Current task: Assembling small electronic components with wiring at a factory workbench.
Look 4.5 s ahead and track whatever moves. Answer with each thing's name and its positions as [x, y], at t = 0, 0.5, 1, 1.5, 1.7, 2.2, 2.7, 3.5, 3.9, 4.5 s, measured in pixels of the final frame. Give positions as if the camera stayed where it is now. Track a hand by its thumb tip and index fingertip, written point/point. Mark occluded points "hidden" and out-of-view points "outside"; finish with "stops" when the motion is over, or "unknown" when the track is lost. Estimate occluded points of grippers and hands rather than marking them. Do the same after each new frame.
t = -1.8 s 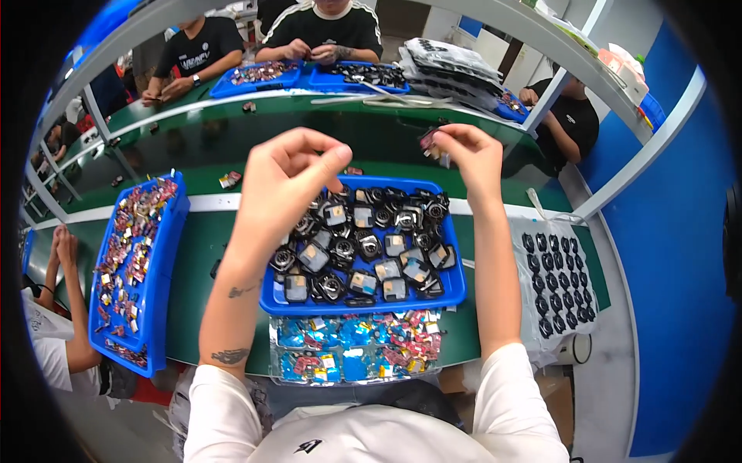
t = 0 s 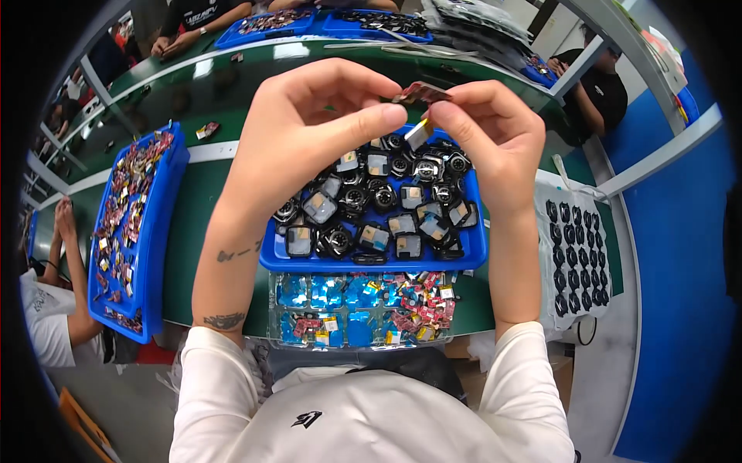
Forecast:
red circuit board with silver battery: [420, 102] [439, 124] [439, 123] [418, 128] [418, 131] [406, 126] [379, 107] [360, 106] [379, 120] [382, 120]
black square plastic casing: hidden hidden hidden hidden hidden hidden hidden [414, 147] [419, 119] [418, 121]
left hand: [403, 106]/[399, 99] [389, 106]/[387, 106] [401, 122]/[392, 113] [403, 126]/[400, 124] [402, 121]/[403, 124] [406, 126]/[405, 128] [383, 101]/[387, 105] [380, 102]/[379, 103] [387, 110]/[380, 114] [385, 109]/[381, 111]
right hand: [440, 106]/[446, 94] [431, 129]/[430, 118] [425, 129]/[422, 120] [429, 120]/[421, 106] [432, 118]/[425, 102] [439, 121]/[443, 109] [421, 149]/[416, 134] [382, 166]/[395, 152] [404, 118]/[398, 94] [397, 122]/[392, 102]

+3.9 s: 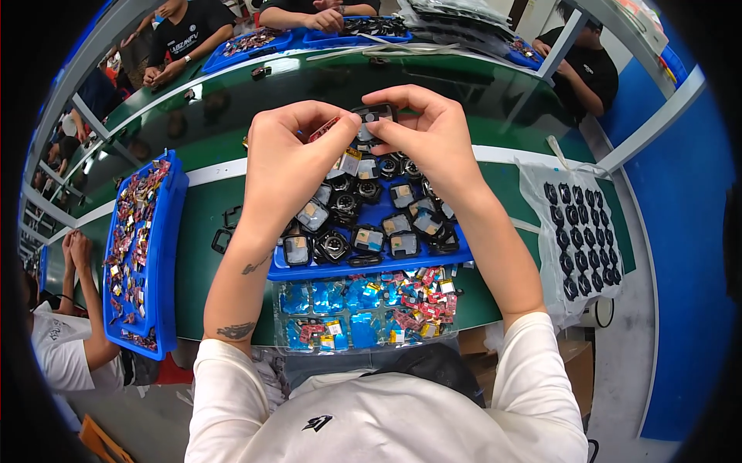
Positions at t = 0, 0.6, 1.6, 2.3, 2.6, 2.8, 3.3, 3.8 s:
red circuit board with silver battery: [332, 130] [335, 129] [377, 118] [430, 88] [485, 130] [484, 129] [405, 158] [405, 158]
black square plastic casing: [374, 122] [370, 123] [391, 106] [436, 80] [486, 127] [486, 126] [406, 155] [406, 155]
red circuit board with silver battery: [329, 331] [329, 331] [329, 331] [329, 331] [329, 331] [329, 331] [329, 331] [308, 298]
left hand: [354, 118]/[350, 122] [352, 116]/[351, 118] [369, 121]/[369, 122] [358, 102]/[348, 107] [355, 102]/[344, 115] [354, 95]/[345, 118] [364, 97]/[348, 135] [377, 111]/[359, 126]
right hand: [374, 122]/[366, 99] [366, 126]/[359, 108] [390, 109]/[391, 96] [444, 79]/[442, 75] [491, 120]/[492, 122] [493, 120]/[497, 123] [339, 315]/[327, 306] [323, 295]/[319, 287]

